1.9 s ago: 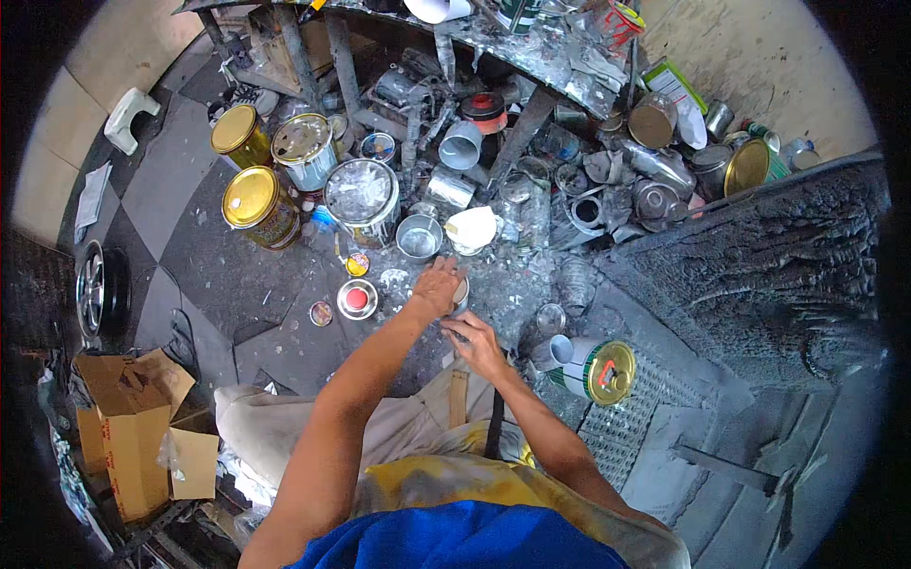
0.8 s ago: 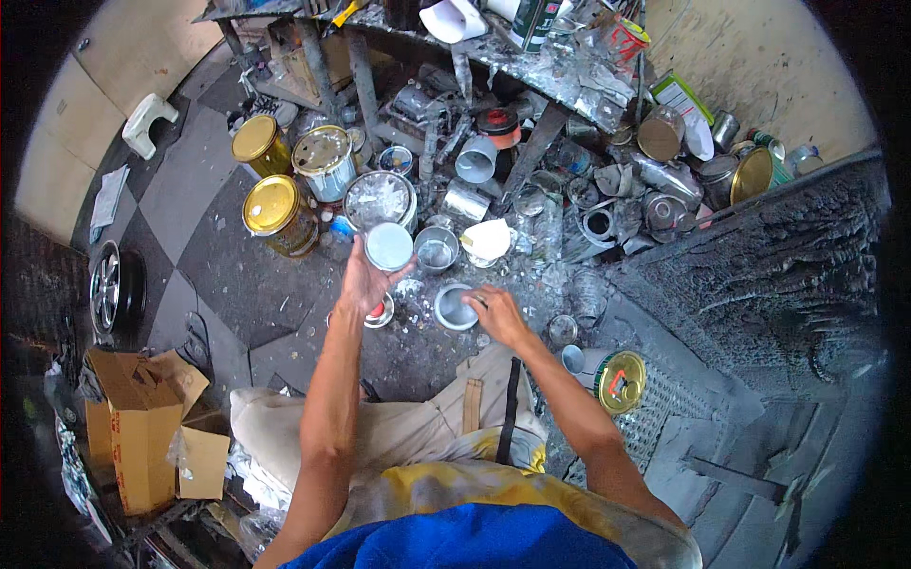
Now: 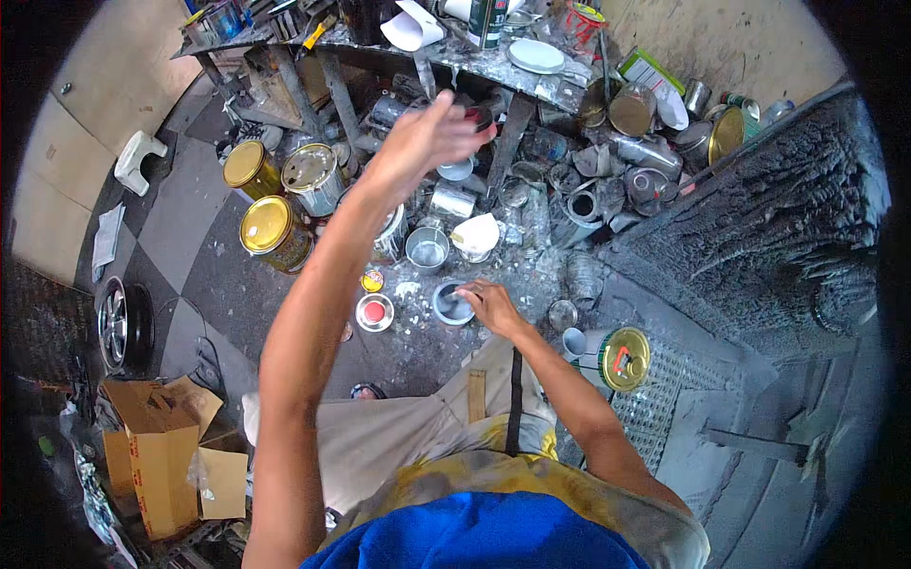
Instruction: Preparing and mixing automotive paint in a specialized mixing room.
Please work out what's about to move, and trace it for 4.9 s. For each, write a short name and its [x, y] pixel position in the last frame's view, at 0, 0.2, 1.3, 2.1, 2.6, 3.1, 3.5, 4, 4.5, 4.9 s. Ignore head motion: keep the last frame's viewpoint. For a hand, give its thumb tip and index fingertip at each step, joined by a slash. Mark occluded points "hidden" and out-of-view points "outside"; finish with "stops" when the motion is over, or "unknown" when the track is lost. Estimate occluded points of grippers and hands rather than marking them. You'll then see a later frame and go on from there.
left hand: [449, 97]/[461, 121] [396, 209]/[406, 210] [370, 310]/[364, 296] [365, 312]/[358, 302] stops

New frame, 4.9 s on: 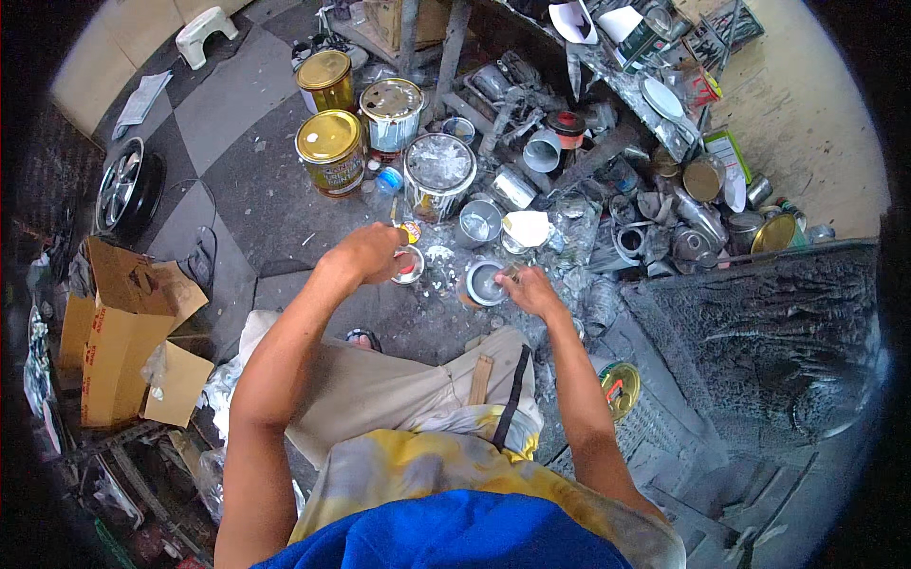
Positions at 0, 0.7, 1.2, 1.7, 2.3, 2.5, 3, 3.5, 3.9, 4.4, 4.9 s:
small orange can of silver paint: [484, 283] [484, 283] [484, 283] [502, 267] [509, 270] stops
flat metal stirring stick: [507, 276] [515, 267] [525, 240] stops
small metal can with red spout: [407, 265] [407, 265] [426, 272] [435, 284] [514, 328] [520, 335] [518, 335] [533, 342] [578, 327] [577, 344] [563, 346]
red plastic cap: [407, 263] [407, 263] hidden hidden [494, 321] [504, 324] [493, 317] [497, 327] [526, 311] [574, 250] [638, 94]
left hand: [410, 262]/[398, 247] [402, 279]/[409, 244] [416, 298]/[420, 264] [425, 316]/[426, 272] [477, 335]/[491, 302] [491, 337]/[498, 309] [494, 330]/[481, 311] [500, 337]/[481, 325] [530, 314]/[513, 291] [569, 259]/[564, 241] [647, 106]/[626, 83]
right hand: [500, 276]/[503, 278] [514, 268]/[519, 272] [468, 305]/[494, 262] [485, 292]/[521, 255] [462, 344]/[509, 302] [463, 345]/[516, 310] [471, 344]/[518, 312] [476, 350]/[522, 320] [498, 330]/[552, 309] [501, 344]/[552, 325] [494, 353]/[539, 334]

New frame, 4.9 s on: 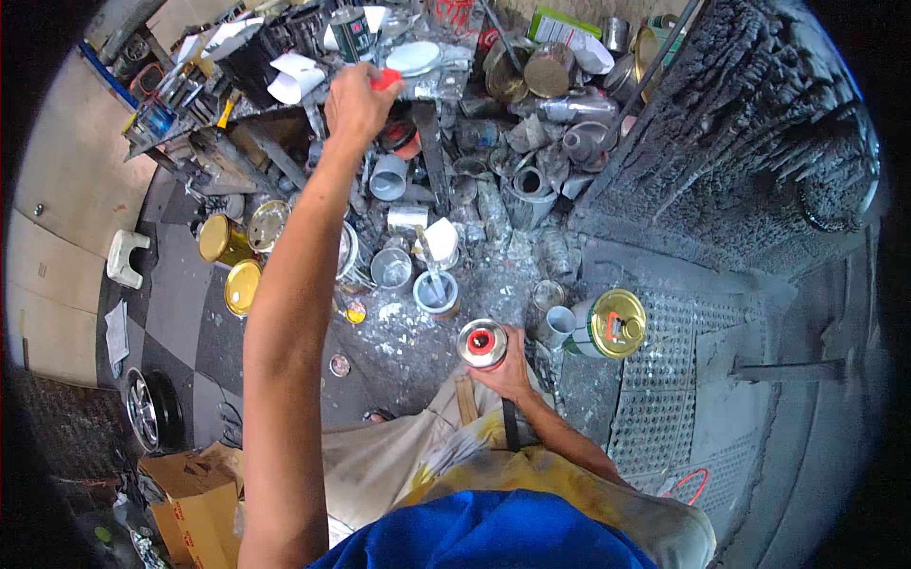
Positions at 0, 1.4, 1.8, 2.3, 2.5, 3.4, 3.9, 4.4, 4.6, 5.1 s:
flat metal stirring stick: [428, 260] [429, 277] [429, 276] [425, 278] [429, 279] [401, 294] [405, 294] [401, 297] [400, 300] [384, 298]
small metal can with red spout: [483, 343] [496, 335] [466, 337] [439, 345] [430, 353] stops
spray gun with grey cup: [557, 324] [557, 324] [557, 324] [557, 324] [557, 324] [557, 334] [579, 396] stops
left hand: [402, 81]/[371, 82] [436, 277]/[432, 280] [437, 270]/[431, 271] [430, 277]/[424, 280] [434, 275]/[428, 273] [388, 296]/[393, 289] [385, 295]/[391, 288] [382, 300]/[387, 292] [380, 300]/[385, 293] [367, 289]/[350, 271]
right hand: [470, 369]/[498, 328] [484, 358]/[515, 318] [465, 363]/[482, 314] [446, 368]/[443, 323] [441, 372]/[432, 332] [543, 371]/[557, 364] [573, 429]/[581, 421] [605, 352]/[627, 311] [610, 334]/[626, 318] [622, 323]/[624, 314]

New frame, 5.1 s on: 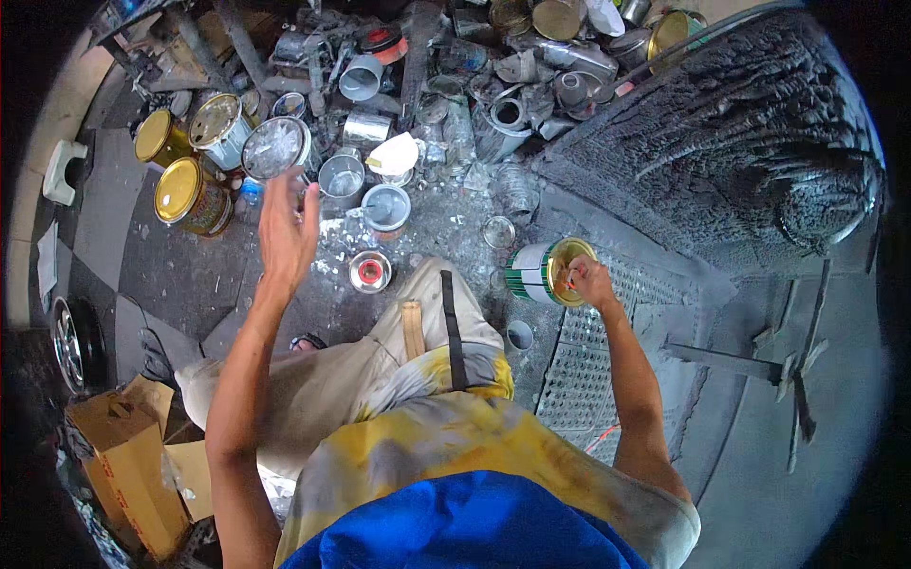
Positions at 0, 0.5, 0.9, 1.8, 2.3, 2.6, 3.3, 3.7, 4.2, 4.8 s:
green and white Hansco can with gold top: [551, 273] [548, 275] [540, 260] [465, 230] [463, 234] [460, 237] [458, 232] [450, 234] stops
left hand: [317, 191]/[301, 169] [475, 296]/[471, 295] [497, 281]/[483, 269] [460, 266]/[502, 269] [457, 267]/[500, 268] [457, 266]/[498, 267] [460, 261]/[502, 271] [376, 211]/[372, 215] [380, 183]/[378, 197] [383, 179]/[380, 193]
right hand: [572, 273]/[575, 265] [571, 290]/[567, 274] [563, 265]/[565, 256] [422, 208]/[432, 197] [408, 218]/[422, 203] [399, 218]/[414, 204] [397, 206]/[411, 195] stops

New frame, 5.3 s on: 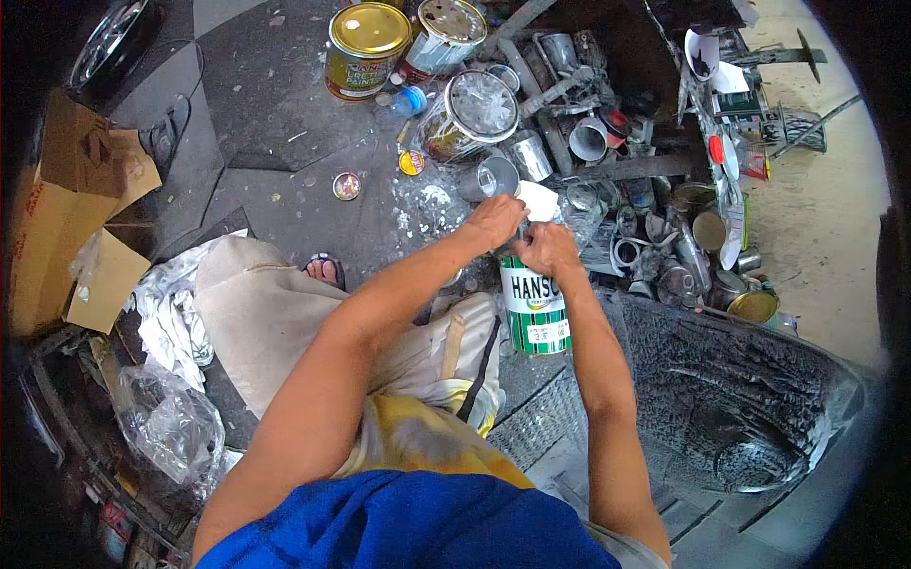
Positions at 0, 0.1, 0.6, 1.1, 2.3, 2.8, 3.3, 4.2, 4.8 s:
green and white Hansco can with gold top: [535, 300] [536, 300] [535, 299] [535, 299] [534, 299] [533, 299] [527, 302] [536, 296] [540, 281]
left hand: [530, 213]/[512, 218] [530, 214]/[513, 220] [531, 216]/[515, 219] [528, 216]/[514, 219] [527, 214]/[512, 218] [525, 216]/[513, 218] [526, 216]/[513, 215] [524, 214]/[507, 213] [513, 222]/[502, 218]
right hand: [521, 245]/[531, 242] [522, 244]/[532, 242] [520, 245]/[531, 242] [520, 245]/[530, 243] [518, 247]/[529, 242] [519, 247]/[528, 242] [518, 250]/[526, 243] [515, 281]/[523, 269] [522, 290]/[532, 283]

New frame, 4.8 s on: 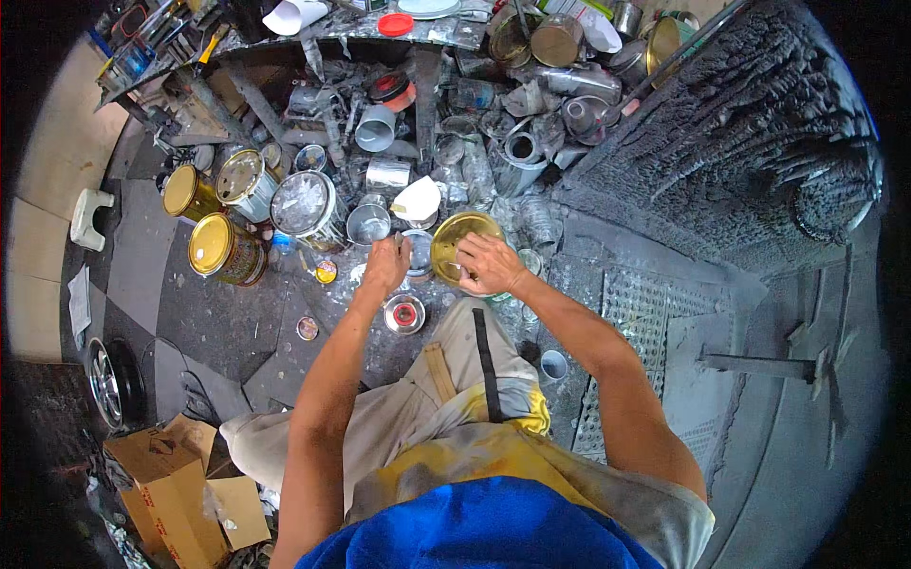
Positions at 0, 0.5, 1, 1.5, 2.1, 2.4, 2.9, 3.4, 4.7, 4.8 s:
flat metal stirring stick: hidden hidden hidden hidden [400, 249] [381, 243] [370, 253] [351, 250] [371, 265] [371, 265]
small metal can with red spout: [404, 314] [404, 314] [404, 314] [404, 314] [404, 314] [404, 314] [404, 314] [429, 301] [439, 235] [434, 234]
green and white Hansco can with gold top: [471, 255] [506, 262] [531, 279] [582, 289] [569, 279] stops
left hand: [408, 240]/[402, 244] [403, 233]/[396, 242] [406, 239]/[401, 244] [404, 236]/[398, 241] [397, 236]/[391, 239] [382, 239]/[378, 241] [372, 253]/[378, 243] [360, 247]/[364, 238] [391, 319]/[373, 315] [387, 328]/[369, 324]
right hand: [466, 276]/[466, 263] [496, 285]/[502, 269] [547, 292]/[553, 285] [592, 289]/[599, 285] [584, 272]/[593, 266] [470, 316]/[477, 282] [412, 340]/[412, 292] [437, 321]/[449, 274] [468, 251]/[456, 201] [465, 249]/[448, 200]

